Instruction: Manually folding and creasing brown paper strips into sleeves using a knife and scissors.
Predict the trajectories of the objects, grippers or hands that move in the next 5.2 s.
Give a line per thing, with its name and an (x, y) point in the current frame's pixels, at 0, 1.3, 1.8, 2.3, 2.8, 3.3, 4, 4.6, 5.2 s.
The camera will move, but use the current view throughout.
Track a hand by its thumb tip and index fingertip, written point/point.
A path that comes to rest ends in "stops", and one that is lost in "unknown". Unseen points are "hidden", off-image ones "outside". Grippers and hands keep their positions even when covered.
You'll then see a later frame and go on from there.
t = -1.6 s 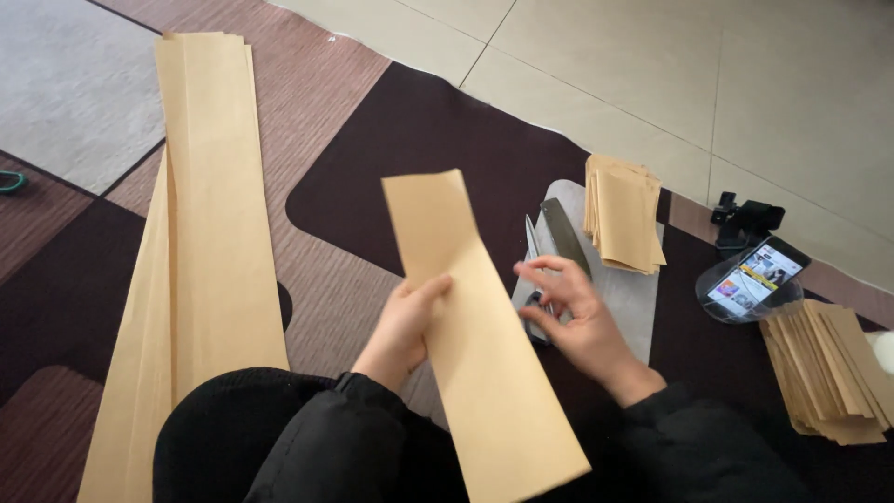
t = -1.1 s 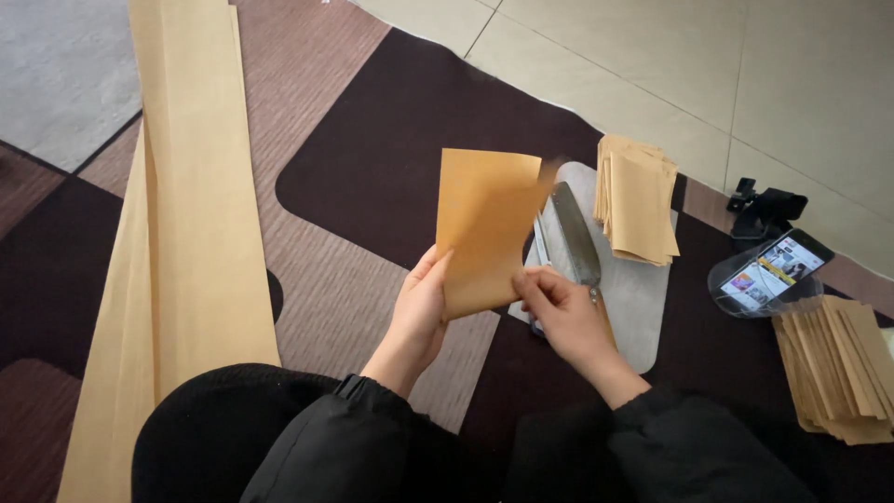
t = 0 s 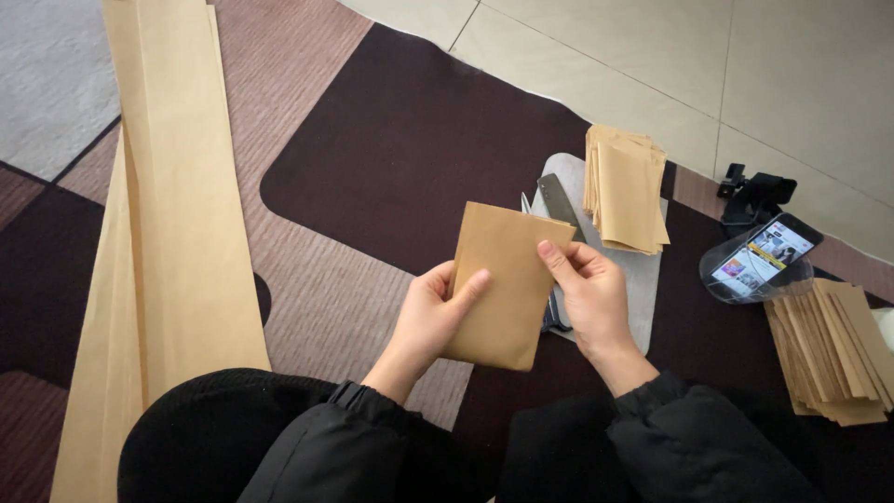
brown paper strip: (503, 286) (502, 291) (507, 316) (489, 265) (481, 292) (477, 342) (482, 293) (486, 281) (483, 291)
left hand: (492, 278)/(482, 284) (481, 274)/(486, 294) (491, 307)/(493, 316) (405, 245)/(415, 249) (439, 249)/(424, 256) (482, 287)/(475, 287) (469, 277)/(466, 273) (460, 268)/(459, 268) (454, 269)/(456, 270)
right hand: (542, 243)/(541, 256) (540, 243)/(551, 233) (532, 256)/(531, 258) (563, 237)/(560, 237) (544, 251)/(567, 228) (488, 282)/(491, 285) (505, 274)/(509, 255) (523, 261)/(526, 264) (505, 272)/(510, 273)

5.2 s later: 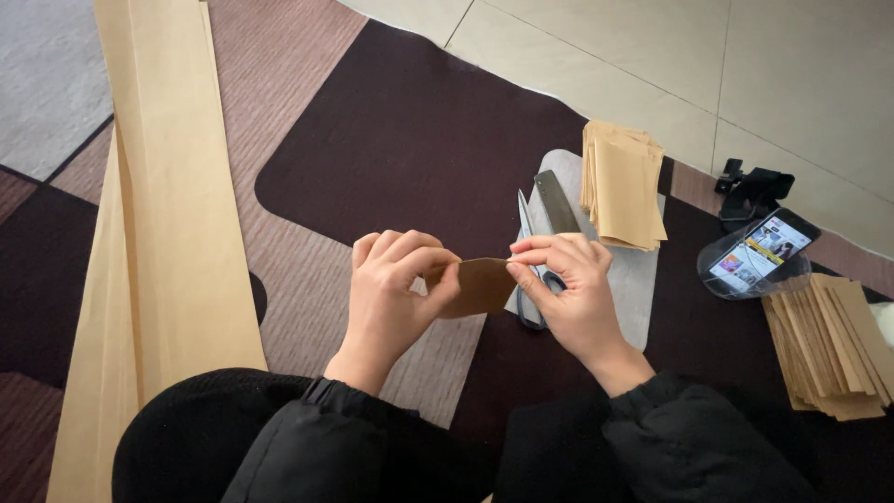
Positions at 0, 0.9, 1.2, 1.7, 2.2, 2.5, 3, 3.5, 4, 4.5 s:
brown paper strip: (481, 286) (496, 260) (486, 263) (441, 240) (422, 227) (416, 223) (420, 237) (460, 252) (470, 249) (479, 256)
knife with wooden handle: (562, 217) (562, 217) (562, 217) (567, 255) (572, 217) (537, 240) (516, 272) (519, 260) (521, 257) (525, 252)
left hand: (451, 265)/(453, 266) (453, 261)/(424, 222) (466, 278)/(450, 288) (421, 238)/(424, 253) (383, 221)/(399, 237) (378, 219)/(393, 236) (398, 227)/(397, 244) (428, 240)/(434, 255) (424, 250)/(438, 268) (433, 257)/(446, 279)
right hand: (503, 267)/(507, 269) (551, 244)/(546, 241) (586, 219)/(551, 240) (568, 296)/(583, 295) (584, 248)/(606, 238) (582, 286)/(602, 242) (552, 308)/(560, 263) (543, 295)/(550, 252) (541, 292)/(550, 254) (539, 287)/(549, 249)

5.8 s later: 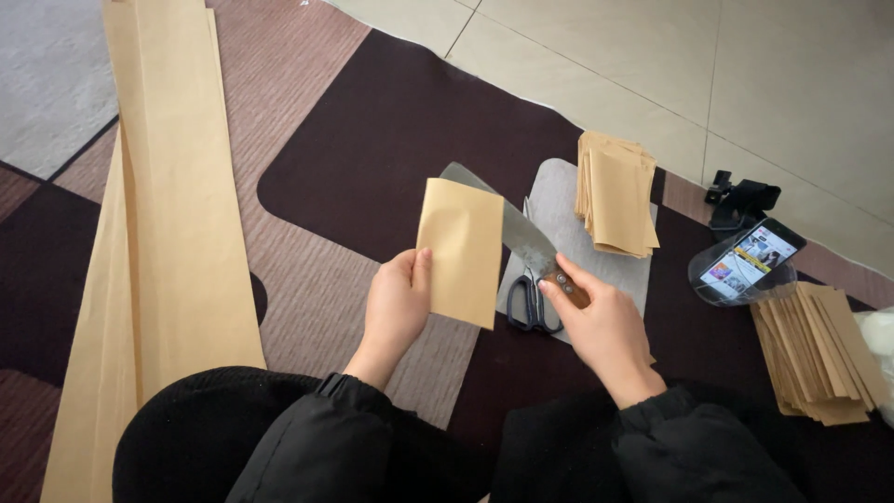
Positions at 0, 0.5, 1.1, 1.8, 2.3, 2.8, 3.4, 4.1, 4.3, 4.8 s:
brown paper strip: (461, 251) (454, 235) (460, 225) (506, 222) (648, 195) (631, 210) stops
knife with wooden handle: (531, 245) (570, 249) (590, 244) stops
brown paper strip: (186, 231) (186, 231) (186, 231) (186, 231) (186, 231) (186, 231) (193, 242) (193, 226) (191, 226) (301, 197)
left hand: (427, 254)/(439, 274) (413, 246)/(430, 253) (418, 245)/(434, 245) (445, 259)/(456, 254) (445, 268)/(453, 261) (426, 267)/(428, 256) (210, 295)/(146, 297) (166, 297)/(167, 290) (156, 289)/(160, 286) (286, 238)/(283, 229)
right hand: (542, 289)/(557, 261) (571, 272)/(587, 272) (530, 264)/(519, 264) (538, 264)/(539, 259) (675, 224)/(669, 223) (653, 232)/(656, 237) (599, 238)/(602, 232) (538, 266)/(537, 256) (536, 269)/(534, 259) (516, 279)/(511, 267)

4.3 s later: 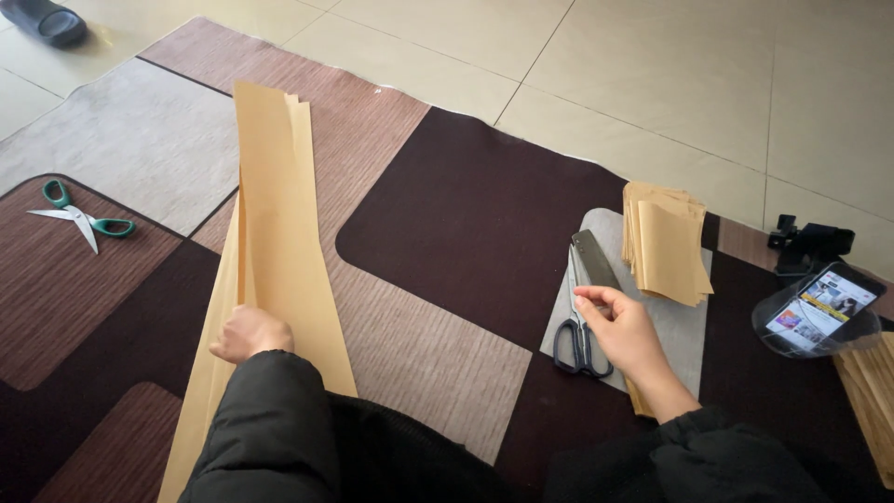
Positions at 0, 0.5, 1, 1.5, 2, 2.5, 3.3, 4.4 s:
brown paper strip: (282, 272) (366, 244) (514, 290) (540, 283) (499, 340) (488, 295) (523, 331) (552, 340)
left hand: (254, 325)/(257, 322) (354, 279)/(352, 272) (521, 399)/(522, 400) (479, 326)/(531, 368) (387, 291)/(467, 306) (473, 322)/(464, 299) (500, 329)/(500, 305) (523, 348)/(539, 347)
right hand: (580, 305)/(578, 295) (560, 315)/(555, 303) (593, 276)/(556, 307) (600, 287)/(591, 263) (574, 387)/(589, 386) (578, 292)/(557, 311) (554, 297)/(552, 303) (589, 285)/(575, 281)

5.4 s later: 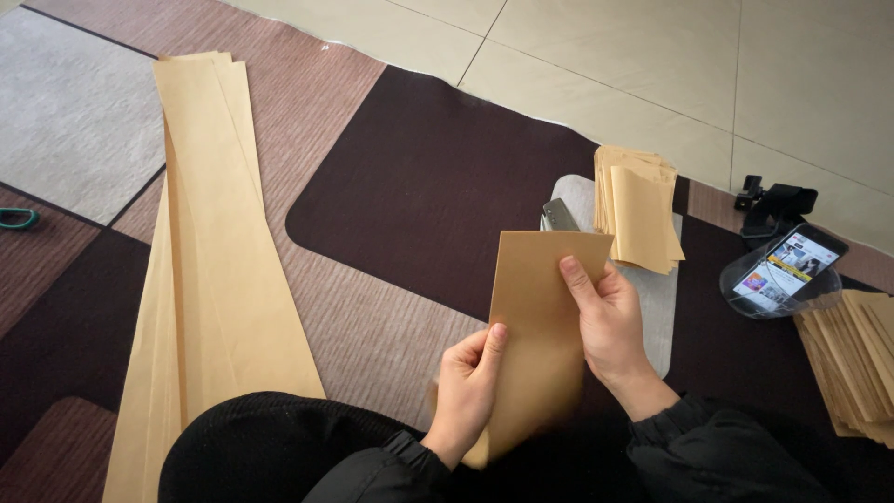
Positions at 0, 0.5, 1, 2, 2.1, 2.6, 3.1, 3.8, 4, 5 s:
brown paper strip: (538, 333) (535, 342) (513, 364) (528, 386) (529, 387) (577, 326) (576, 273) (532, 264) (533, 265) (474, 320)
left hand: (499, 334)/(520, 346) (502, 335)/(519, 348) (469, 313)/(484, 307) (500, 327)/(510, 325) (501, 330)/(509, 320) (527, 379)/(523, 381) (437, 311)/(424, 306) (351, 263)/(364, 262) (349, 259)/(357, 264) (415, 275)/(419, 271)
right hand: (571, 267)/(558, 264) (562, 270)/(553, 273) (514, 300)/(509, 291) (505, 304)/(502, 287) (507, 302)/(502, 292) (664, 222)/(661, 224) (748, 212)/(742, 207) (711, 217)/(705, 213) (711, 220)/(705, 213) (528, 261)/(519, 252)

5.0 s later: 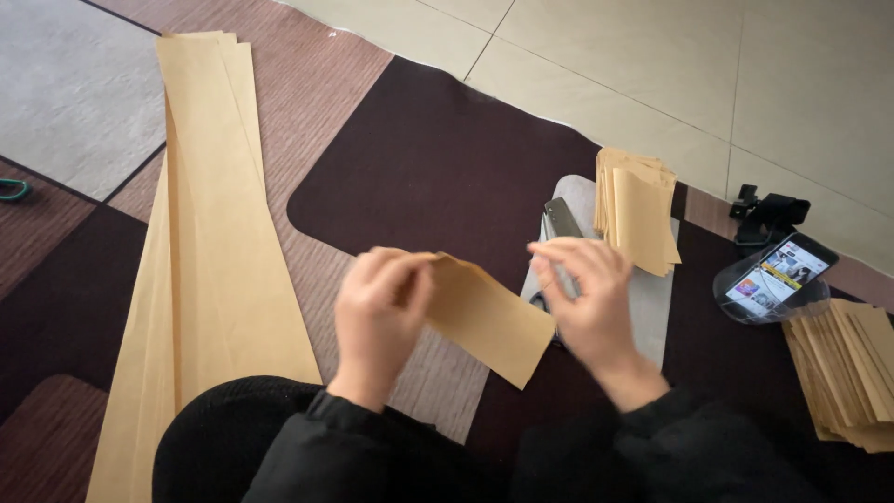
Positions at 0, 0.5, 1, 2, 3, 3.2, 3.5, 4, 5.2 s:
knife with wooden handle: (564, 224) (564, 224) (564, 224) (564, 224) (575, 252) (541, 241) (522, 247) (511, 268) (525, 254)
brown paper strip: (482, 316) (496, 341) (496, 341) (466, 315) (430, 289) (425, 287) (416, 280) (420, 283) (462, 300)
left hand: (424, 269)/(429, 265) (473, 295)/(471, 296) (469, 295)/(470, 294) (451, 276)/(453, 278) (382, 242)/(396, 262) (375, 238)/(390, 258) (358, 236)/(376, 256) (376, 242)/(385, 257) (427, 269)/(439, 283)
right hand: (536, 259)/(528, 250) (485, 286)/(481, 287) (483, 286)/(482, 286) (586, 233)/(548, 243) (582, 296)/(591, 293) (556, 280)/(584, 256) (551, 293)/(567, 255) (540, 307)/(544, 264) (544, 292)/(555, 252)

